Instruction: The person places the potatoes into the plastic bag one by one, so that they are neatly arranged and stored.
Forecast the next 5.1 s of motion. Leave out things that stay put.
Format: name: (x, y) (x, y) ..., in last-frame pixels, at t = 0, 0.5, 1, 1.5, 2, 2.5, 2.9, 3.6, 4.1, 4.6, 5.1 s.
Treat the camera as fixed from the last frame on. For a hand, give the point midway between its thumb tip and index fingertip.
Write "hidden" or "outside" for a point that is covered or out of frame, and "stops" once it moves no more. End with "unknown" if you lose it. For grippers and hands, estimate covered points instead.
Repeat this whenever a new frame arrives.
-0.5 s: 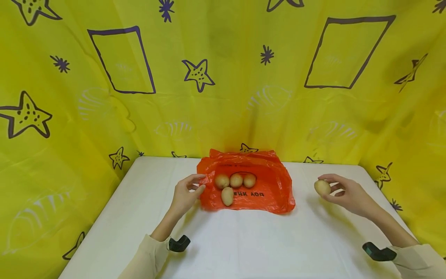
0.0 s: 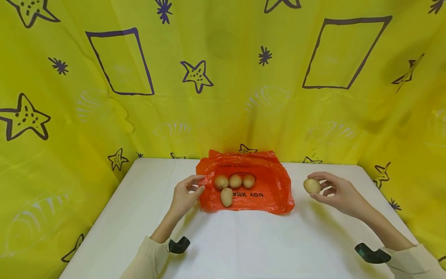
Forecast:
small yellow potato: (311, 186) (301, 189) (284, 189) (269, 189) (257, 190) (252, 190) (249, 191) (244, 194) (242, 194) stops
right hand: (314, 188) (302, 191) (285, 192) (270, 192) (258, 192) (253, 192) (250, 192) (244, 195) stops

